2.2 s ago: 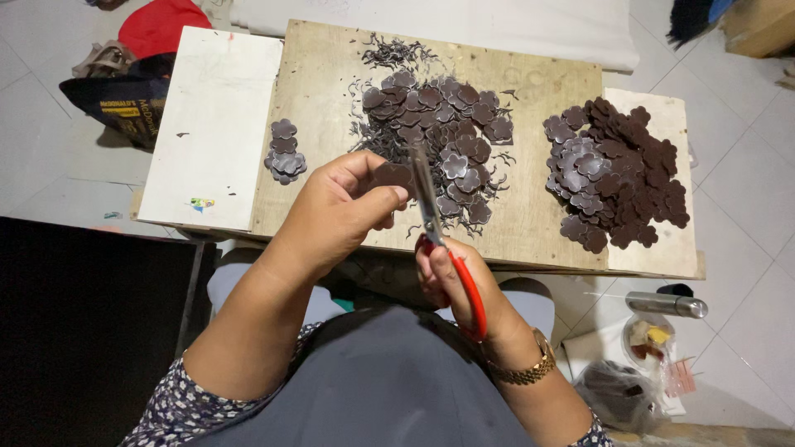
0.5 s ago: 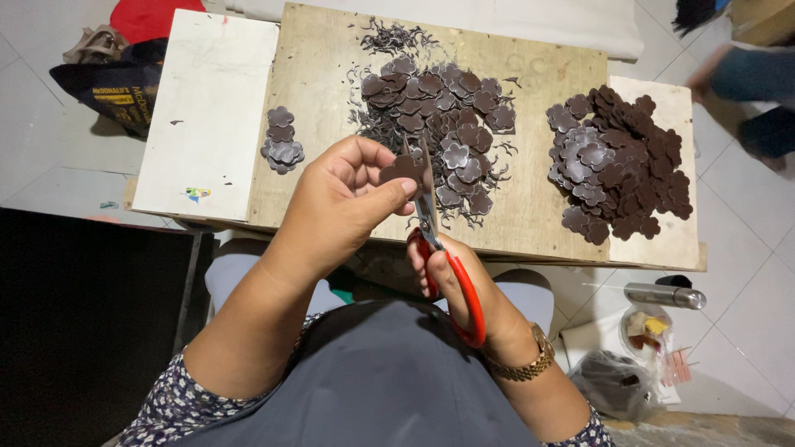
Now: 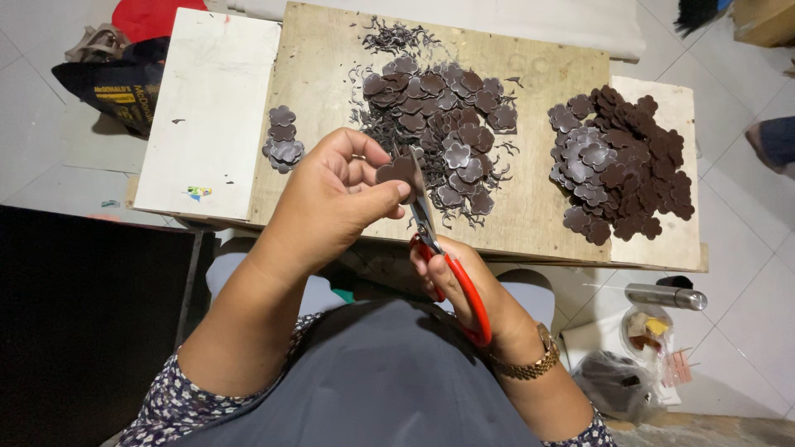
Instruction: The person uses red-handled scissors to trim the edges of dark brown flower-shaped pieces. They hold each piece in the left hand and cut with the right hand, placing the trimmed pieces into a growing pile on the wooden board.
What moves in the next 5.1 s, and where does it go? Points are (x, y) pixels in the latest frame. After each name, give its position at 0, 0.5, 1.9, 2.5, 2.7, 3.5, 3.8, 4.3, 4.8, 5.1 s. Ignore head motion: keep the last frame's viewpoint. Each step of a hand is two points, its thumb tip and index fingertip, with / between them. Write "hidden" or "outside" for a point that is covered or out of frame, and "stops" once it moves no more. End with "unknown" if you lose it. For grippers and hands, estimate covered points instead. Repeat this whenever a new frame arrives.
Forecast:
red-handled scissors: (427, 236) (427, 234) (438, 237) (437, 235) (438, 235) (442, 228) (440, 227) (437, 228) (432, 229) (429, 230)
dark brown flower-shaped piece: (396, 175) (398, 176) (412, 188) (410, 188) (411, 186) (420, 182) (415, 181) (406, 178) (395, 172) (391, 172)
left hand: (399, 185)/(386, 162) (403, 190)/(391, 164) (414, 192)/(412, 190) (411, 192)/(407, 191) (414, 189)/(411, 188) (420, 187)/(411, 187) (415, 184)/(408, 184) (406, 178)/(399, 178) (397, 172)/(391, 172) (398, 176)/(389, 172)
right hand: (434, 260)/(422, 276) (432, 262)/(418, 272) (446, 262)/(414, 264) (444, 265)/(422, 273) (442, 259)/(424, 270) (446, 241)/(430, 264) (442, 242)/(430, 267) (435, 241)/(430, 268) (428, 244)/(429, 272) (426, 247)/(426, 273)

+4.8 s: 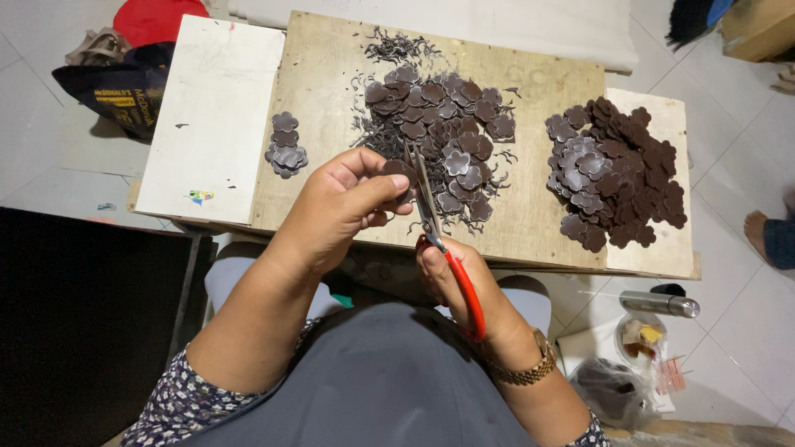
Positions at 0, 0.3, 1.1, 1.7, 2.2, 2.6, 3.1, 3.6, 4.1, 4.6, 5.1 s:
dark brown flower-shaped piece: (397, 179) (393, 179) (394, 178) (397, 180) (396, 180) (392, 180) (394, 183) (394, 181) (408, 195) (413, 196) (420, 202)
left hand: (399, 179)/(393, 178) (400, 182)/(391, 178) (398, 179)/(398, 172) (405, 189)/(395, 167) (404, 190)/(386, 169) (399, 191)/(381, 168) (398, 193)/(383, 170) (399, 190)/(379, 170) (407, 199)/(395, 187) (410, 195)/(405, 190) (418, 201)/(413, 199)
right hand: (428, 249)/(428, 277) (427, 252)/(426, 278) (430, 244)/(425, 275) (430, 259)/(413, 271) (429, 257)/(417, 272) (429, 258)/(422, 276) (426, 266)/(417, 279) (430, 260)/(421, 279) (437, 270)/(411, 276) (439, 270)/(407, 266) (441, 257)/(408, 256)

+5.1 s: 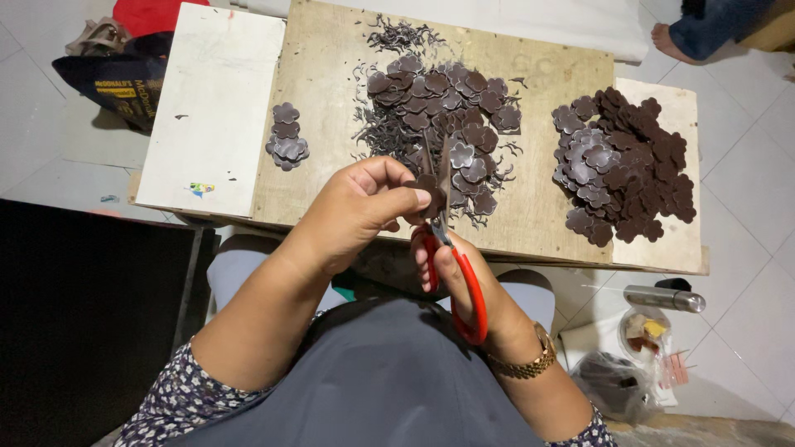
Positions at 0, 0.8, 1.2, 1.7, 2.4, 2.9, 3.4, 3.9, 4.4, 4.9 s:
red-handled scissors: (441, 232) (438, 229) (434, 229) (427, 190) (413, 169) (487, 194) (479, 196) (480, 197) (484, 187) (488, 184)
dark brown flower-shaped piece: (424, 195) (414, 191) (405, 186) (355, 164) (353, 180) (304, 150) stops
left hand: (421, 195)/(416, 192) (409, 191)/(403, 187) (400, 187)/(398, 182) (369, 166)/(362, 163) (360, 166)/(352, 166) (326, 139)/(261, 101) (343, 172)/(280, 127) (342, 175)/(281, 133) (347, 165)/(279, 120) (344, 161)/(279, 117)
right hand: (444, 252)/(411, 250) (438, 242)/(429, 268) (433, 244)/(430, 272) (411, 212)/(451, 191) (435, 191)/(440, 168) (468, 208)/(496, 201) (464, 208)/(491, 197) (464, 212)/(491, 201) (463, 188)/(494, 176) (466, 183)/(497, 175)

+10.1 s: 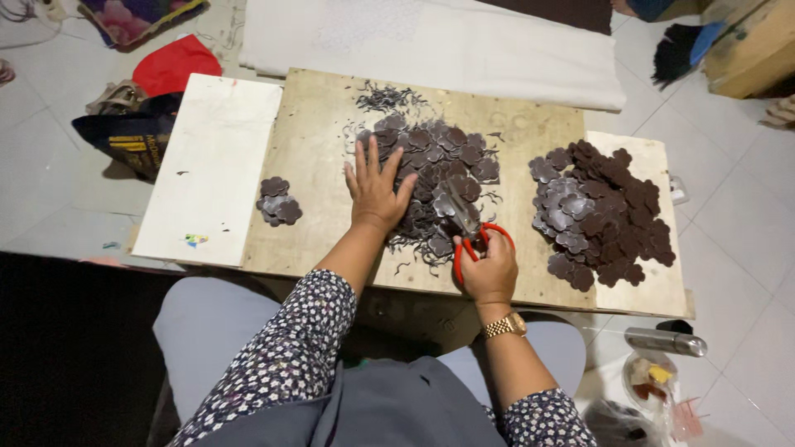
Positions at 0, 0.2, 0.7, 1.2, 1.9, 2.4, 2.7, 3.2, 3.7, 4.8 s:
left hand: (431, 164)/(410, 125) (424, 176)/(412, 147) (432, 196)/(431, 164) (464, 207)/(449, 178) (464, 238)/(449, 215) (454, 220)/(449, 203) (428, 206)/(421, 200) (440, 190)/(433, 184) (438, 205)/(435, 186) (450, 237)/(443, 209)

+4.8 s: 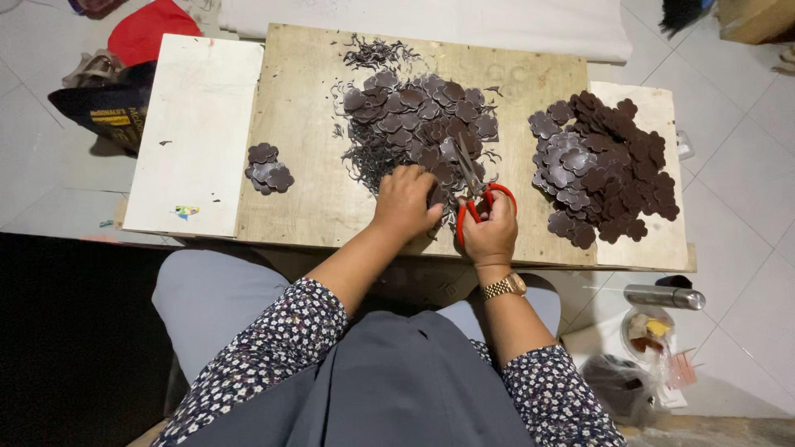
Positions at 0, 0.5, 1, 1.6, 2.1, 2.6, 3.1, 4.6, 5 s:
red-handled scissors: (476, 190) (478, 190) (411, 137) (404, 155) (468, 185) (436, 227) (414, 255) (418, 244) (415, 239)
dark brown flower-shaped piece: (436, 196) (397, 175) (381, 191) (385, 213) (393, 203) (376, 189) (390, 182) stops
left hand: (448, 200)/(439, 170) (424, 163)/(420, 143) (353, 198)/(355, 185) (369, 219)/(362, 220) (365, 205)/(362, 180) (368, 197)/(370, 189) (383, 189)/(377, 190) (393, 190)/(386, 200) (390, 189)/(383, 204)
right hand: (454, 187)/(484, 175) (458, 184)/(490, 168) (421, 171)/(430, 135) (376, 160)/(388, 142) (416, 210)/(439, 200) (409, 254)/(414, 236) (406, 282)/(385, 260) (409, 255)/(389, 268) (410, 250)/(388, 268)

